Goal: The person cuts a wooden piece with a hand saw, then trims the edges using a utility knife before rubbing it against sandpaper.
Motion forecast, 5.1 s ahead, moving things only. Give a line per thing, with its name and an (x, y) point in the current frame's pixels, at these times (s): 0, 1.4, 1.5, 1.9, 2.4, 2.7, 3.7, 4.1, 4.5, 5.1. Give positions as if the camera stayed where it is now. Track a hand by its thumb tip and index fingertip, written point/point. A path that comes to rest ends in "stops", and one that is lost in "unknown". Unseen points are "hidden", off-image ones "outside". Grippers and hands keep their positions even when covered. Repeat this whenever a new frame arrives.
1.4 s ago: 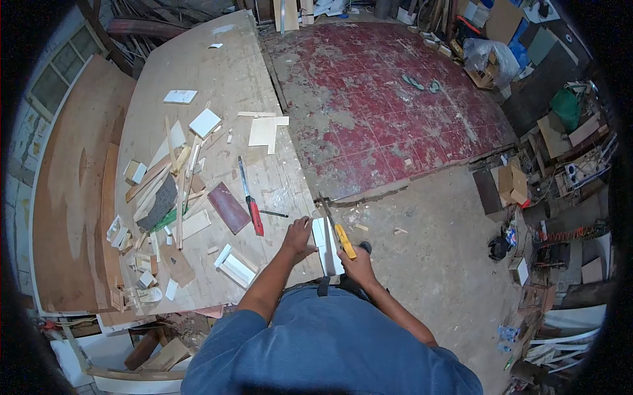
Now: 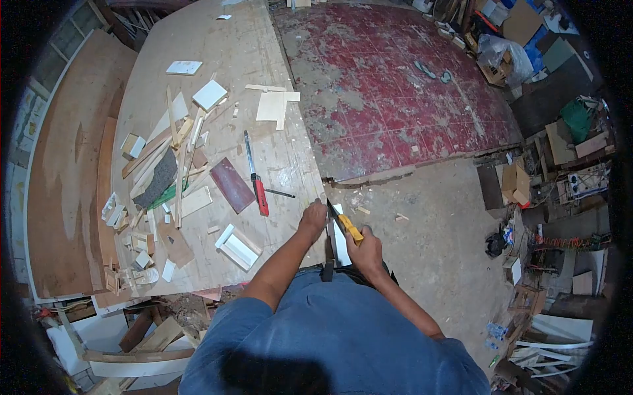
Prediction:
hand saw with yellow handle: (343, 222) (348, 221) (349, 228) (350, 224) (351, 231) (349, 231) (352, 228) (354, 224) (349, 223) (343, 184)
small white wood strip: hidden hidden hidden hidden hidden (328, 218) (326, 216) (323, 212) (309, 212) (238, 227)
white notched wood board: (340, 237) (336, 222) (337, 223) (341, 224) (338, 222) (338, 222) (338, 222) (331, 207) stops
left hand: (329, 220)/(323, 212) (323, 209)/(324, 209) (324, 212)/(323, 207) (323, 214)/(322, 208) (325, 216)/(321, 208) (325, 218)/(320, 210) (319, 213)/(318, 206) (322, 206)/(313, 199) (301, 206)/(297, 204) (226, 229)/(225, 224)
right hand: (349, 234)/(360, 235) (347, 225)/(346, 215) (348, 233)/(348, 218) (351, 232)/(350, 219) (352, 237)/(349, 220) (349, 242)/(349, 226) (352, 235)/(352, 218) (355, 234)/(352, 215) (350, 241)/(348, 219) (354, 202)/(342, 168)

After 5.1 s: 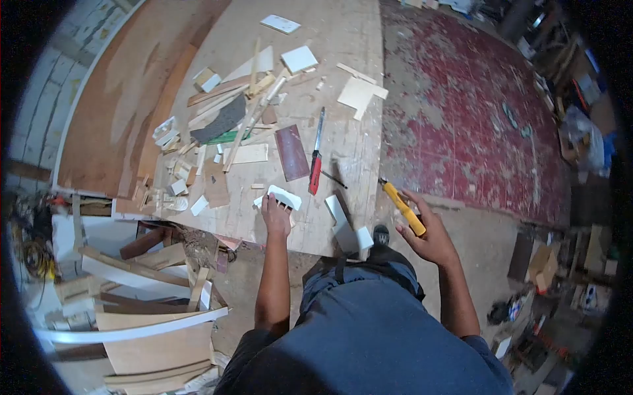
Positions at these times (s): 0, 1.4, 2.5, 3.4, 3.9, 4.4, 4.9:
hand saw with yellow handle: (398, 201) (339, 149) stops
red utility knife: (315, 171) (315, 171) (310, 167) (387, 308) (381, 331) (357, 322) (346, 325)
small white wood strip: (284, 197) (286, 238) (256, 263) (389, 305) (379, 328) (350, 319) (353, 320)
white notched wood board: (346, 227) (342, 227) (336, 215) stops
left hand: (271, 194)/(272, 188) (282, 240)/(278, 234) (250, 263)/(251, 255) (385, 305)/(387, 309) (378, 331)/(373, 334) (352, 330)/(347, 326) (345, 319)/(338, 319)
right hand: (402, 226)/(405, 190) (360, 253)/(342, 234) (306, 183)/(309, 180) (376, 323)/(383, 323) (368, 348)/(371, 346) (343, 341)/(347, 338) (335, 343)/(338, 338)

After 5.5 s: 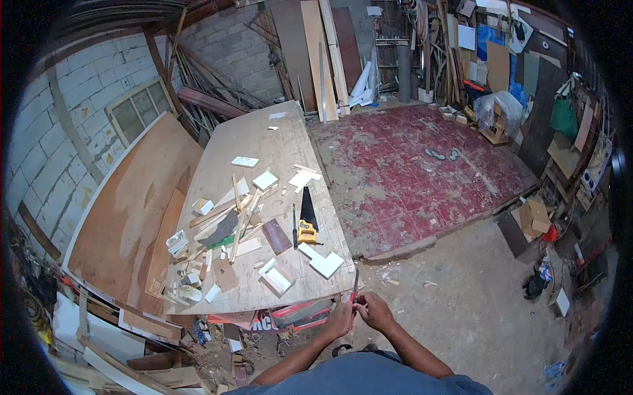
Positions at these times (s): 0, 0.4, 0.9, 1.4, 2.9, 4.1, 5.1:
red utility knife: (354, 293) (362, 280) (382, 276) (392, 290) (419, 247) (344, 253) (324, 259)
small white wood strip: (359, 288) (359, 283) (340, 278) (371, 288) (359, 270) (333, 249) (286, 257)
left hand: (352, 311)/(351, 310) (360, 292)/(359, 297) (344, 281)/(345, 267) (367, 295)/(365, 285) (348, 268)/(356, 286) (325, 248)/(328, 262) (281, 254)/(284, 264)
right hand: (355, 306)/(359, 298) (363, 288)/(372, 275) (376, 277)/(376, 274) (387, 285)/(386, 284) (408, 247)/(417, 254) (337, 251)/(353, 260) (313, 263)/(325, 258)

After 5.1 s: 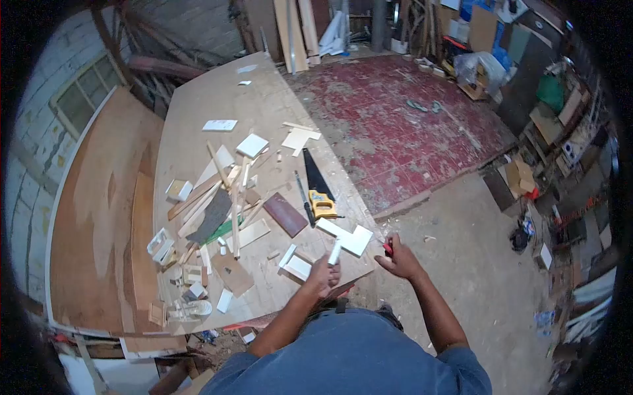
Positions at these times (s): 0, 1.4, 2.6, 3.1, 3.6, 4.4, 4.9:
red utility knife: (387, 248) (375, 227) (336, 237) (273, 241) (236, 251) (244, 253) (244, 253)
small white wood strip: (335, 252) (314, 257) (269, 262) (228, 282) (232, 264) (373, 238) (370, 231)
left hand: (328, 250)/(336, 262) (307, 261)/(319, 265) (264, 268)/(279, 269) (223, 288)/(233, 290) (228, 267)/(241, 270) (299, 205)/(272, 210) (292, 210)/(288, 206)
right hand: (375, 255)/(386, 246) (375, 226)/(376, 234) (346, 242)/(338, 240) (271, 253)/(270, 246) (231, 253)/(234, 263) (369, 240)/(373, 233) (370, 226)/(368, 228)

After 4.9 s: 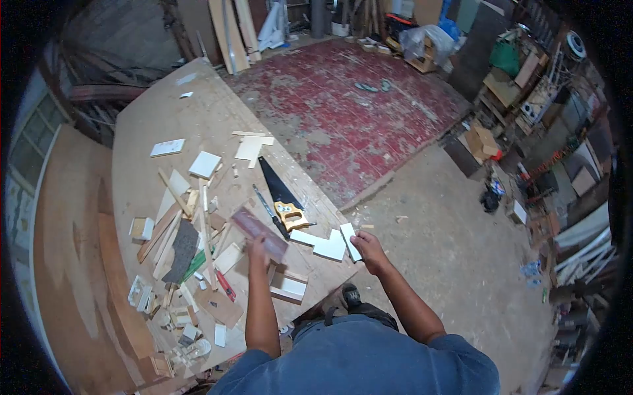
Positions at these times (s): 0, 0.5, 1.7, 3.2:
reddish sandpaper block: (259, 234) (341, 233) (419, 205) (413, 223)
small white wood strip: (351, 242) (355, 239) (423, 214) (451, 169)
left hand: (263, 232)/(257, 227) (325, 222)/(344, 214) (427, 193)/(423, 192) (425, 214)/(410, 194)
right hand: (351, 238)/(348, 240) (357, 242)/(362, 239) (425, 217)/(421, 214) (457, 160)/(449, 165)

